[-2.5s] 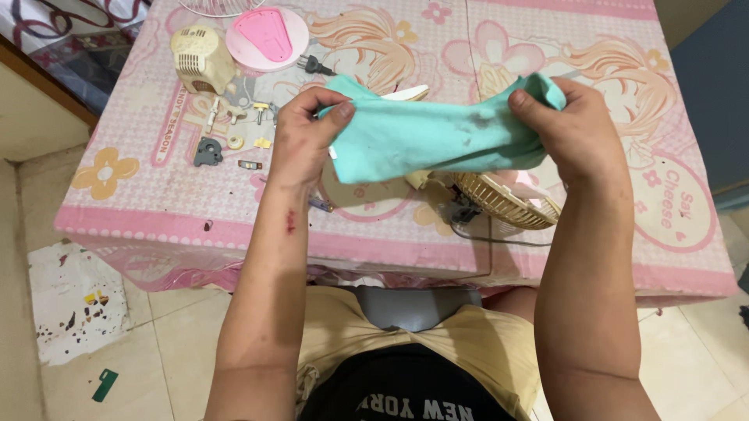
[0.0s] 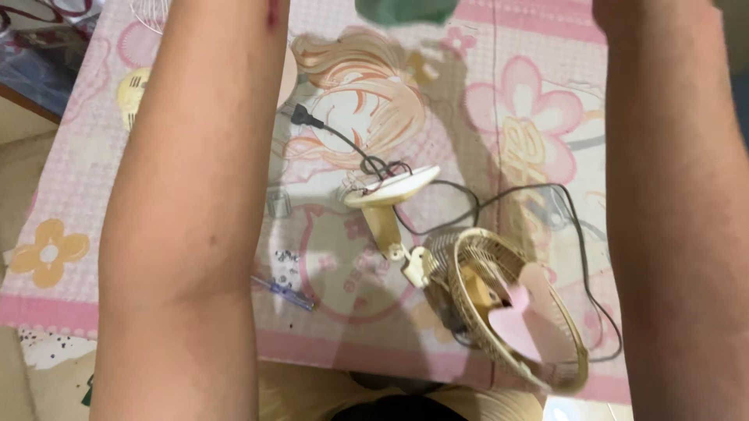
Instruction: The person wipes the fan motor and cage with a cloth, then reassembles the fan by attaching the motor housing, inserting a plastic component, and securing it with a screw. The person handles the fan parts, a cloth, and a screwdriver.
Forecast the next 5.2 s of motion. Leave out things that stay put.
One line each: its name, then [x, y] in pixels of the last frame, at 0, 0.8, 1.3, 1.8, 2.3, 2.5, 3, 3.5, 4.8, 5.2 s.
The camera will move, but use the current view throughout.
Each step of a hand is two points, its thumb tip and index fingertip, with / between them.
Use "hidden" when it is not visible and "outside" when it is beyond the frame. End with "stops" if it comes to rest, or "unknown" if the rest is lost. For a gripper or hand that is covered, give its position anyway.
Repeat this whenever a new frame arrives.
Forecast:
turquoise cloth: hidden [367, 47] [379, 34] [379, 55] stops
fan head with cream cage and pink blades: [513, 310] [513, 310] [513, 310] [513, 310] [512, 265] [506, 276] [535, 236] [558, 211] [479, 206] [485, 187]
cream fan stand: [386, 208] [386, 208] [386, 208] [386, 208] [397, 173] [390, 183] [373, 194] [370, 214] [353, 243] [353, 243]

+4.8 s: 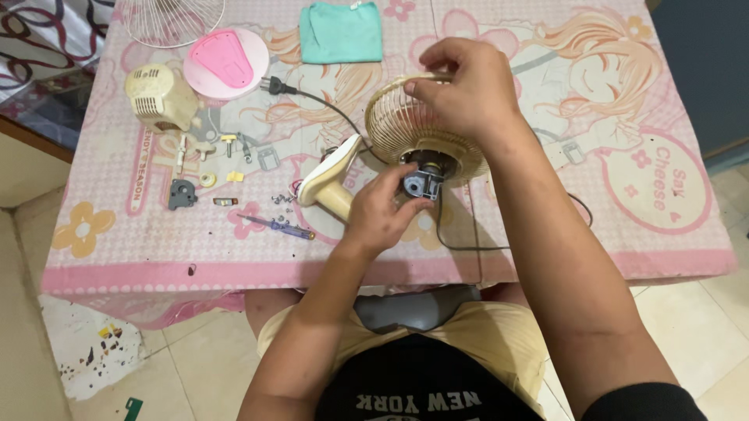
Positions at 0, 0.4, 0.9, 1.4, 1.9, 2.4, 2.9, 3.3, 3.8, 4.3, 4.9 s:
fan head with cream cage and pink blades: [428, 131] [432, 117] [429, 127] [445, 135] [432, 117] [429, 131] [430, 133] [428, 128] [432, 132] [448, 158] [448, 169]
left hand: [430, 202]/[412, 164] [426, 190]/[409, 156] [424, 203]/[406, 169] [427, 202]/[413, 168] [424, 190]/[410, 154] [418, 204]/[402, 167] [419, 205]/[403, 168] [414, 200]/[402, 165] [413, 205]/[401, 168] [418, 215]/[413, 186] [390, 201]/[382, 188]
right hand: [410, 84]/[430, 65] [452, 182]/[446, 182] [437, 190]/[430, 182] [437, 191]/[433, 183] [437, 191]/[438, 180] [438, 183]/[432, 189] [435, 184]/[431, 190] [428, 189]/[426, 188] [429, 190]/[429, 192] [433, 200]/[435, 193] [434, 205]/[440, 188]

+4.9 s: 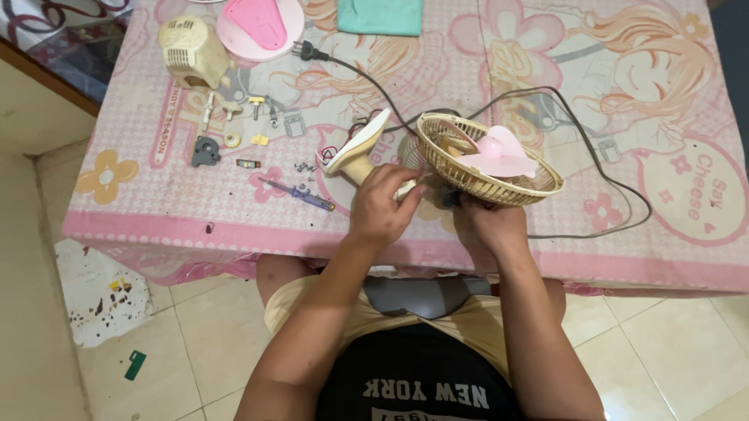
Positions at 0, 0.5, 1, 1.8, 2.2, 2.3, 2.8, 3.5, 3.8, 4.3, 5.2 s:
fan head with cream cage and pink blades: [487, 161] [506, 165] [499, 171] [499, 171] [499, 171] [499, 171] [499, 171] [499, 171] [499, 171] [500, 162] [461, 138]
small white plastic gear: [232, 139] [232, 139] [232, 139] [232, 139] [241, 144] [244, 145] [257, 151] [387, 192] [420, 204] [417, 194] [429, 141]
left hand: [423, 187]/[417, 173] [361, 191]/[353, 181] [298, 200]/[280, 186] [263, 180]/[252, 170] [252, 156]/[240, 138] [253, 157]/[243, 139] [272, 165]/[259, 147] [388, 202]/[381, 180] [417, 213]/[418, 191] [412, 204]/[418, 183] [424, 148]/[430, 124]
right hand: [464, 198]/[472, 182] [455, 217]/[476, 214] [381, 245]/[382, 239] [312, 197]/[312, 193] [259, 153]/[254, 145] [259, 153]/[254, 148] [282, 164]/[271, 151] [395, 202]/[390, 190] [455, 226]/[459, 215] [488, 205]/[561, 194] [473, 148]/[498, 101]

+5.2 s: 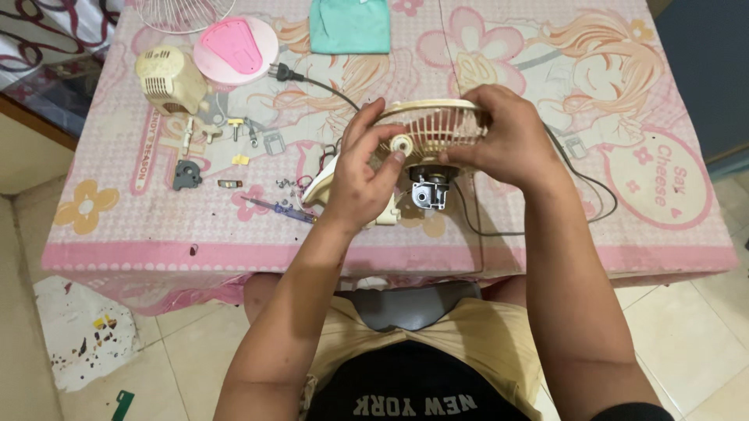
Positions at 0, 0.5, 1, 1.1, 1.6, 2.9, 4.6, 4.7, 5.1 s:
fan head with cream cage and pink blades: [431, 140] [424, 106] [424, 99] [424, 100] [423, 100] [455, 91] [413, 62] [405, 64] [380, 86]
cream fan stand: [321, 189] [321, 189] [321, 189] [321, 189] [321, 189] [353, 157] [436, 162] stops
small white plastic gear: [401, 146] [392, 101] [421, 146] [422, 145] [425, 150] [373, 145] stops
left hand: [398, 153]/[401, 130] [393, 118]/[391, 94] [420, 167]/[413, 141] [420, 167]/[414, 140] [418, 179]/[417, 156] [394, 201]/[397, 174] [379, 156]/[336, 122] [378, 128]/[326, 83] [375, 84]/[340, 38]
right hand: [445, 150]/[464, 104] [425, 126]/[445, 67] [427, 116]/[447, 52] [426, 117]/[447, 52] [421, 116]/[445, 53] [457, 111]/[512, 57] [422, 69]/[454, 23] [417, 73]/[446, 23] [392, 104]/[403, 44]

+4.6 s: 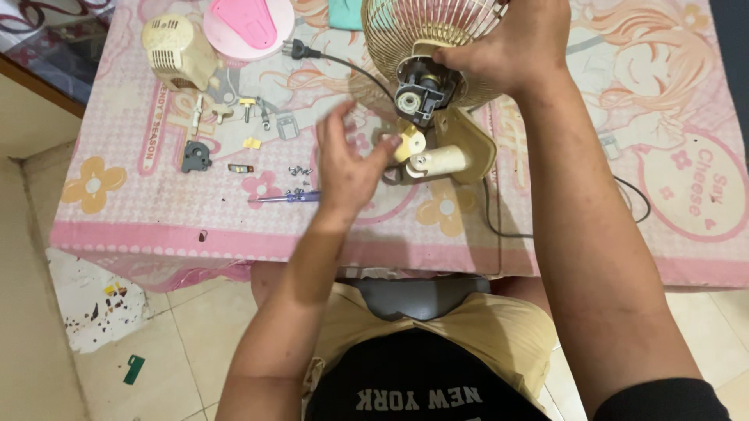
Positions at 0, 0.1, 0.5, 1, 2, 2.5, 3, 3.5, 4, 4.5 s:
fan head with cream cage and pink blades: [439, 42] [430, 44] [401, 67] [408, 64] [401, 70] [405, 76] [406, 86] [401, 82] [408, 80] [416, 91]
cream fan stand: [459, 154] [459, 154] [459, 154] [463, 157] [488, 157] [474, 148] [477, 148] stops
left hand: [394, 144]/[351, 104] [397, 114]/[343, 61] [396, 65]/[361, 12] [391, 63]/[369, 32] [380, 49]/[364, 41] [379, 64]/[360, 53] [373, 73]/[354, 62] [377, 66]/[358, 56] [375, 70]/[358, 58] [369, 83]/[352, 69]
right hand: [449, 51]/[489, 1] [443, 55]/[480, 0] [412, 89]/[431, 22] [440, 177]/[496, 102] [401, 200]/[417, 173] [411, 181]/[406, 172] [416, 178]/[411, 165] [394, 213]/[416, 175] [405, 182]/[413, 179] [410, 178]/[416, 176]

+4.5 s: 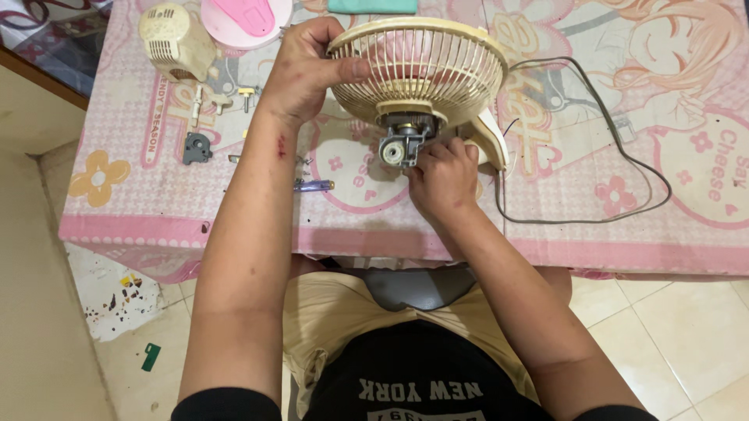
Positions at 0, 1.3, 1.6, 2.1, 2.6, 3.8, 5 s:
fan head with cream cage and pink blades: [417, 80] [414, 60] [417, 60] [449, 60] [439, 75] [419, 112] [414, 75]
cream fan stand: [482, 144] [467, 159] [467, 159] [467, 159] [467, 159] [467, 159] [473, 145]
left hand: [368, 72]/[350, 58] [385, 37]/outside [397, 51]/outside [437, 87]/outside [420, 108]/[377, 4] [398, 132]/[339, 51] [384, 94]/[343, 79]
right hand: [413, 170]/[419, 167] [473, 86]/[505, 34] [462, 98]/[497, 46] [479, 112]/[522, 63] [478, 116]/[516, 75] [497, 148]/[531, 117] [479, 131]/[505, 93]

